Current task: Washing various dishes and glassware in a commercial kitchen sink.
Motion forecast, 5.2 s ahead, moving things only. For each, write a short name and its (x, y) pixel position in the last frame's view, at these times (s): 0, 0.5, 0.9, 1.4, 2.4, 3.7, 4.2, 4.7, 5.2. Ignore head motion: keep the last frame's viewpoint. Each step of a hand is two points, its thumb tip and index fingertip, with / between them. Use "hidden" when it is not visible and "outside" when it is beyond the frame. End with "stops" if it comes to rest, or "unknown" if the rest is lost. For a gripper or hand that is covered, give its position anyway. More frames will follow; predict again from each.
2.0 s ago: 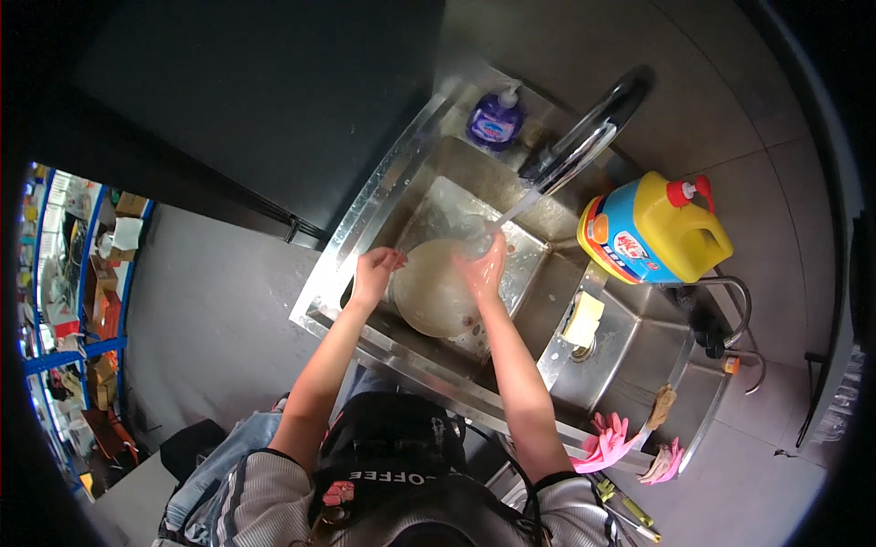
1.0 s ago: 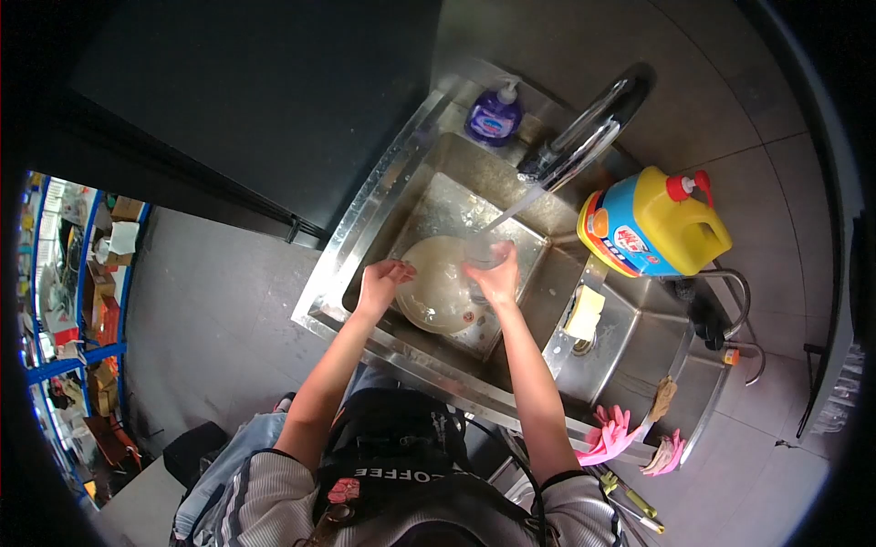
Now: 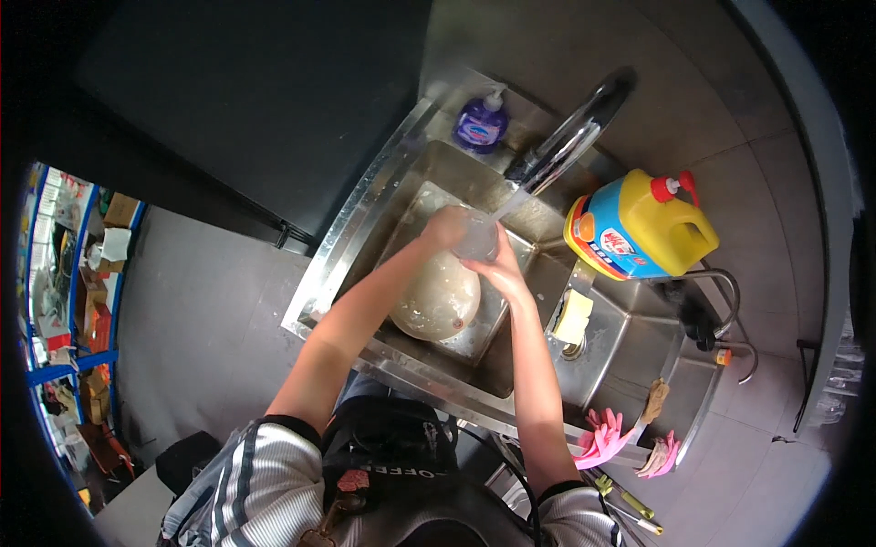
tall clear drinking glass: (475, 237) (461, 237) (460, 223) (472, 237) (465, 226) (496, 233) (496, 238) (479, 229) (477, 243)
left hand: (470, 233)/(482, 222) (449, 262)/(457, 210) (455, 258)/(440, 202) (477, 260)/(469, 211) (470, 221)/(453, 204) (508, 234)/(502, 221) (490, 208)/(490, 216) (457, 266)/(461, 236) (423, 254)/(429, 248)
right hand: (473, 255)/(496, 218) (476, 245)/(467, 235) (484, 197)/(466, 196) (483, 219)/(461, 221) (477, 203)/(470, 209) (516, 223)/(495, 212) (520, 225)/(498, 210) (462, 242)/(493, 218) (458, 263)/(492, 231)

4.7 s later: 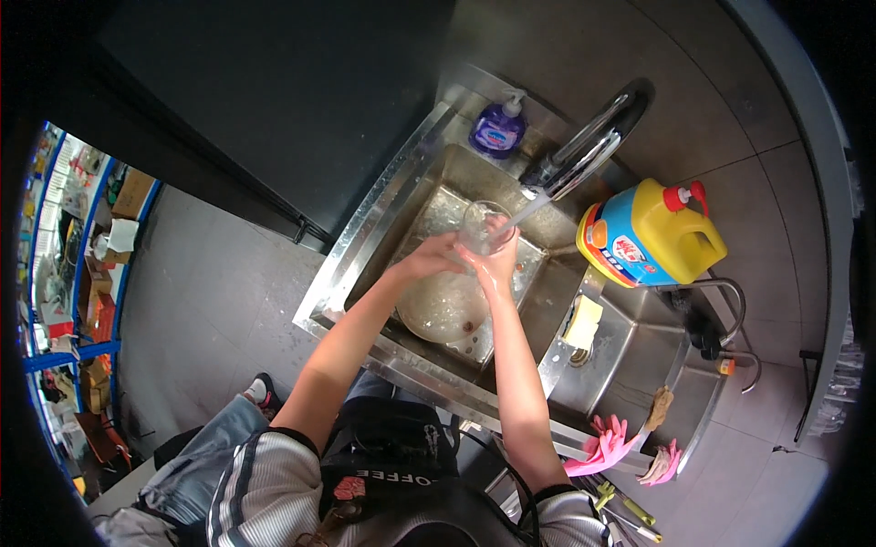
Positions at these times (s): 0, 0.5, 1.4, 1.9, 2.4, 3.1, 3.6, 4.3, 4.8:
tall clear drinking glass: (482, 230) (479, 244) (475, 231) (472, 250) (464, 278) (517, 321) (551, 376) (598, 339) (603, 319)
left hand: (459, 267)/(464, 237) (425, 255)/(431, 249) (454, 264)/(444, 222) (460, 286)/(447, 233) (461, 309)/(443, 253) (530, 323)/(524, 322) (573, 382)/(570, 368) (535, 313)/(538, 313) (463, 279)/(469, 268)
right hand: (465, 243)/(495, 219) (461, 264)/(494, 232) (455, 246)/(494, 213) (512, 212)/(502, 222) (546, 185)/(552, 203) (574, 349)/(570, 347) (554, 384)/(602, 362) (570, 344)/(607, 323) (620, 325)/(589, 298)

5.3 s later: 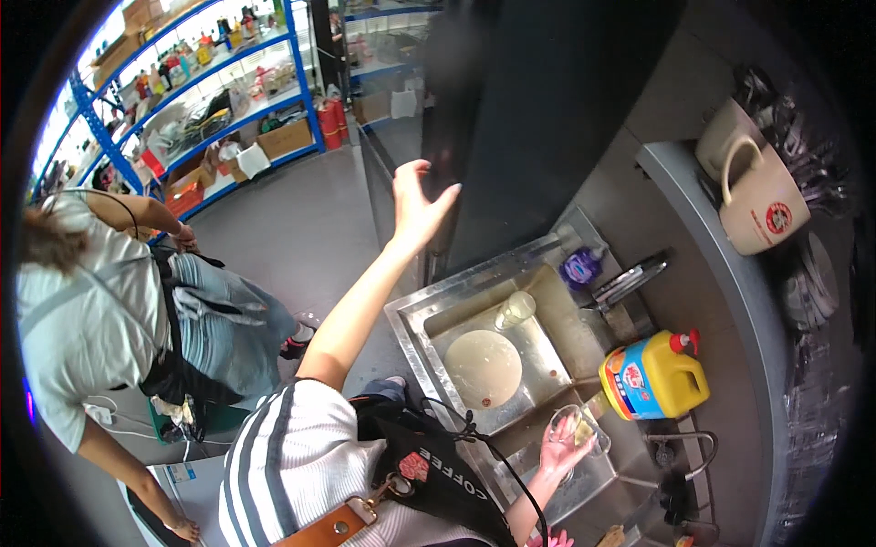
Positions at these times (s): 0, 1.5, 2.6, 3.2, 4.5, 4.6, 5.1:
tall clear drinking glass: (578, 432) (573, 405) (559, 354) (427, 163) (479, 128) (469, 120) (469, 120)
black cabinet door with glass panel: (400, 116) (376, 63) (264, 122) (216, 100) (233, 77) (237, 70) (329, 81)
left hand: (453, 189)/(427, 169) (465, 195)/(450, 184) (320, 223)/(318, 210) (238, 234)/(245, 203) (221, 232)/(227, 209) (224, 233)/(229, 208) (355, 221)/(345, 218)
right hand: (596, 437)/(578, 417) (587, 408)/(570, 398) (542, 355)/(561, 344) (400, 183)/(443, 169) (455, 150)/(509, 157) (435, 151)/(486, 153) (474, 314)/(475, 313)

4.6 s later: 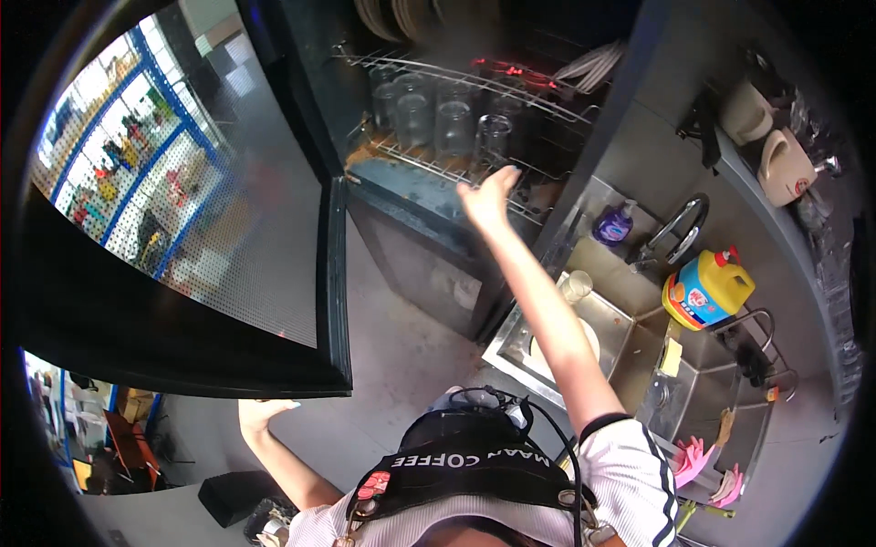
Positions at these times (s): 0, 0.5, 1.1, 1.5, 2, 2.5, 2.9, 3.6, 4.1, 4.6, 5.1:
cream plate with red logo: (558, 349) (558, 349) (558, 349) (558, 349) (563, 353) (569, 347) (605, 347) (605, 330) (601, 320) stops
black cabinet door with glass panel: (192, 205) (356, 169) (492, 186) hidden hidden hidden hidden hidden hidden hidden hidden
left hand: (295, 404)/(279, 373) (463, 316)/(445, 318) (522, 239)/(498, 226) (529, 285)/(528, 278) (539, 335)/(543, 330) (559, 346)/(563, 341) (567, 360)/(554, 357) (578, 343)/(575, 324) (573, 333)/(570, 315) stops
right hand: (460, 187)/(511, 168) (575, 326)/(572, 324) (619, 365)/(613, 367) (586, 375)/(589, 376) (573, 370)/(574, 373) (582, 360)/(583, 362) (618, 372)/(618, 371) (643, 263)/(643, 262) (642, 268)/(642, 269) (654, 265)/(655, 259) (677, 255)/(660, 250)

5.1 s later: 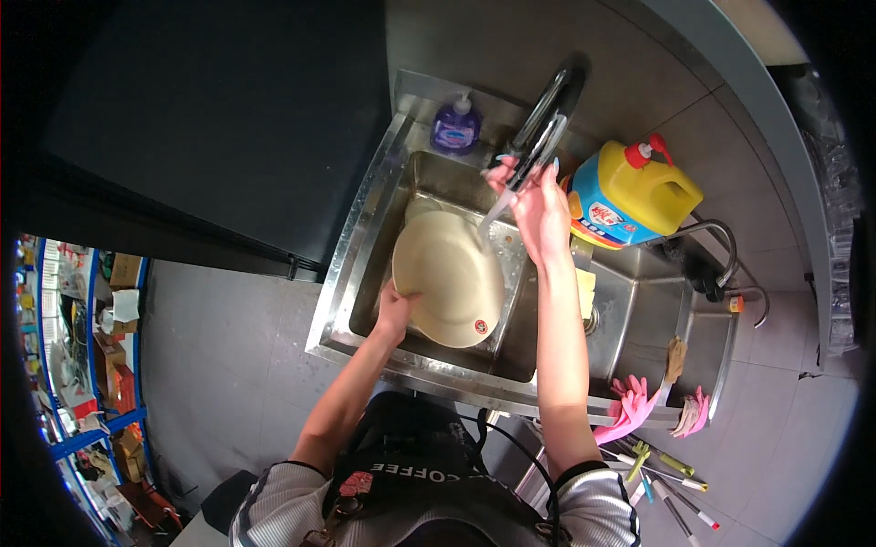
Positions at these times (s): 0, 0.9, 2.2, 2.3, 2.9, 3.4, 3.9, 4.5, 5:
cream plate with red logo: (448, 279) (444, 277) (444, 268) (438, 264) (497, 262) (506, 278) (475, 271) (463, 248) (454, 246)
left hand: (422, 296)/(416, 272) (423, 293)/(418, 271) (421, 284)/(419, 260) (418, 280)/(417, 255) (466, 244)/(457, 235) (500, 225)/(489, 222) (441, 253)/(446, 240) (449, 274)/(455, 248) (454, 279)/(446, 248)
right hand: (550, 166)/(514, 162) (525, 180)/(524, 177) (468, 201)/(469, 213) (452, 201)/(450, 217) (528, 292)/(531, 287) (522, 314)/(535, 302) (510, 288)/(510, 281) (477, 213)/(476, 237) (477, 232)/(472, 236)

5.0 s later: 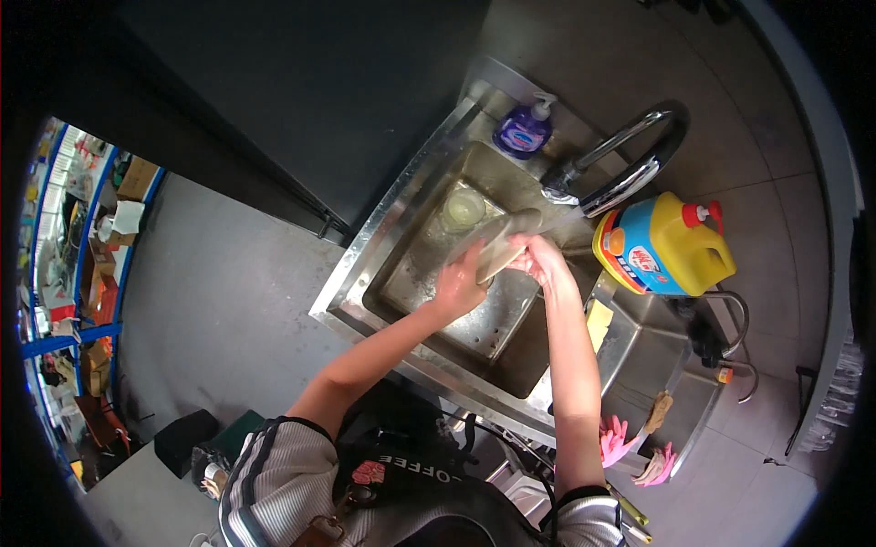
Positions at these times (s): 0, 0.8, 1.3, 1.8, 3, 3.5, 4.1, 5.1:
cream plate with red logo: (493, 246) (548, 249) (537, 281) (492, 240) (510, 275) (526, 274) (495, 241) (502, 246)
left hand: (479, 277)/(479, 245) (543, 237)/(525, 232) (509, 232)/(506, 243) (469, 260)/(478, 239) (486, 304)/(511, 298) (532, 230)/(524, 217) (460, 243)/(467, 223) (463, 243)/(470, 223)
right hand: (514, 237)/(507, 239) (558, 254)/(556, 247) (568, 311)/(570, 294) (533, 272)/(530, 269) (542, 304)/(538, 299) (537, 327)/(545, 312) (518, 254)/(543, 257) (543, 263)/(536, 256)

